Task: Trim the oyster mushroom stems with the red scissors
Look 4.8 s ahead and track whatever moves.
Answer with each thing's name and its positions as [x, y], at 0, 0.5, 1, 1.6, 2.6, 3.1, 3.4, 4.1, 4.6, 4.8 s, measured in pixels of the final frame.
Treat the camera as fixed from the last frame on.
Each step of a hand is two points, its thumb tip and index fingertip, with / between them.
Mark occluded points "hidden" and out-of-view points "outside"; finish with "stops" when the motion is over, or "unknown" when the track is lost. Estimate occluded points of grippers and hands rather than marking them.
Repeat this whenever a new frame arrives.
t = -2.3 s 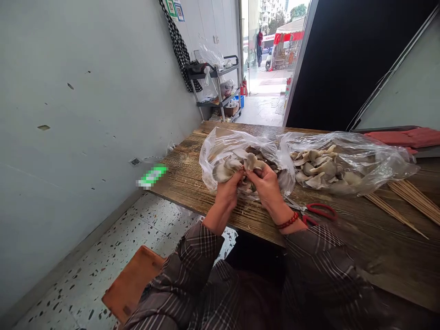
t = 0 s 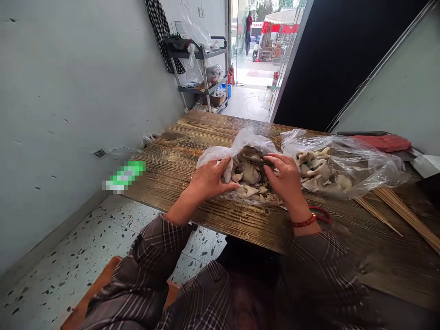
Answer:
clear plastic bag of oyster mushrooms: [242, 169] [249, 169] [250, 166] [248, 171] [250, 180] [251, 180] [251, 183] [240, 171] [235, 163] [238, 164]
left hand: [238, 187]/[233, 160] [233, 141]/[231, 133] [232, 120]/[238, 137] [237, 136]/[235, 152] [244, 152]/[239, 150] [250, 149]/[247, 154] [247, 151]/[248, 149] [224, 139]/[225, 138] [208, 133]/[207, 128] [211, 132]/[212, 128]
right hand: [266, 165]/[263, 157] [281, 155]/[278, 148] [284, 153]/[275, 160] [291, 150]/[280, 148] [291, 150]/[274, 160] [296, 150]/[277, 154] [292, 150]/[274, 159] [290, 150]/[281, 150] [259, 162]/[262, 163] [261, 160]/[262, 166]

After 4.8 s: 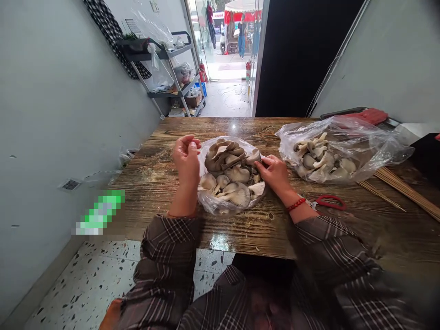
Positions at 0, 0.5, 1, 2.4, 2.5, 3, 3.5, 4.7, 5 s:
small oyster mushroom cluster: [252, 161] [269, 152] [265, 156] [302, 129] [284, 137] [257, 149] [241, 144] [253, 184] [253, 184]
left hand: [194, 143]/[193, 139] [217, 148]/[220, 146] [247, 167]/[251, 159] [255, 173]/[258, 170] [256, 173]/[259, 166] [260, 159]/[253, 164] [251, 157]/[245, 164] [211, 147]/[212, 156] [214, 149]/[213, 157]
right hand: [254, 162]/[257, 168] [280, 150]/[278, 154] [273, 155]/[271, 162] [287, 144]/[283, 154] [273, 151]/[277, 164] [255, 166]/[256, 171] [263, 162]/[261, 158] [274, 155]/[270, 152] [268, 157]/[264, 152]

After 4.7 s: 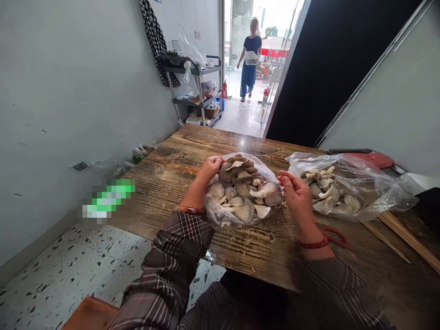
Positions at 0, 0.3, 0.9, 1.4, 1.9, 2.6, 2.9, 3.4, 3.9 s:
large oyster mushroom cluster: [237, 171] [237, 171] [240, 169] [236, 170] [234, 174] [241, 174] [246, 173] [247, 152] [291, 163]
left hand: [226, 157]/[224, 165] [228, 160]/[225, 167] [238, 167]/[237, 166] [244, 173]/[239, 161] unknown
right hand: [285, 177]/[280, 173] [278, 177]/[274, 172] [261, 162]/[256, 159] [230, 156]/[234, 163] [245, 166]/[241, 164] [256, 174]/[245, 166] [255, 168]/[250, 157] [245, 194]/[241, 184] [273, 177]/[277, 171]

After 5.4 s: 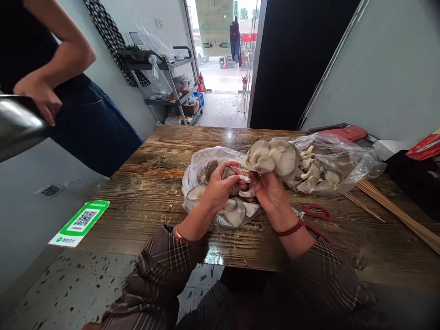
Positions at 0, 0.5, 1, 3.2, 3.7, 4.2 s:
large oyster mushroom cluster: [271, 158] [260, 163] [271, 155] [265, 160] [265, 158] [273, 157]
left hand: [244, 176]/[237, 166] [248, 175]/[241, 171] [240, 174]/[240, 167] [231, 174]/[238, 164] [240, 179]/[244, 174] [231, 174]/[236, 168]
right hand: [257, 167]/[260, 162] [250, 176]/[262, 165] [261, 165]/[264, 164] [261, 165]/[263, 166] [255, 170]/[258, 165] [265, 163]/[268, 163]

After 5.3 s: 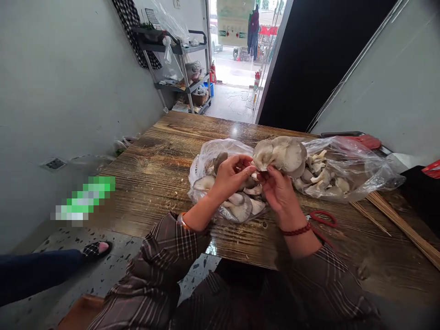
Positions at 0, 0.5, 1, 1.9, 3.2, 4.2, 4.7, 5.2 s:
large oyster mushroom cluster: [278, 156] [269, 161] [260, 166] [279, 154] [289, 153] [278, 156] [272, 158] [265, 159]

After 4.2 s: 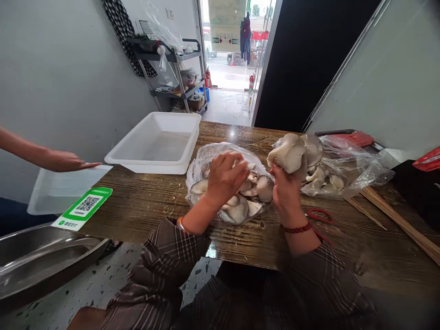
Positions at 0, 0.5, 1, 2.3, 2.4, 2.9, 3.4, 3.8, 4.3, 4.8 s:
large oyster mushroom cluster: [271, 157] [267, 159] [259, 160] [291, 155] [277, 155] [253, 157] [255, 158] [275, 155] [261, 158] [268, 161]
small oyster mushroom piece: hidden hidden hidden [228, 152] [237, 159] hidden hidden hidden hidden hidden
pale oyster mushroom cap: hidden hidden hidden hidden hidden hidden [239, 168] [224, 161] [230, 163] [224, 162]
left hand: [246, 170]/[248, 168] [243, 169]/[247, 162] [247, 176]/[247, 173] [237, 165]/[235, 160] [232, 166]/[234, 159] [243, 171]/[242, 159] [253, 176]/[245, 172] [242, 163]/[237, 163] [252, 169]/[245, 169] [244, 164]/[238, 165]

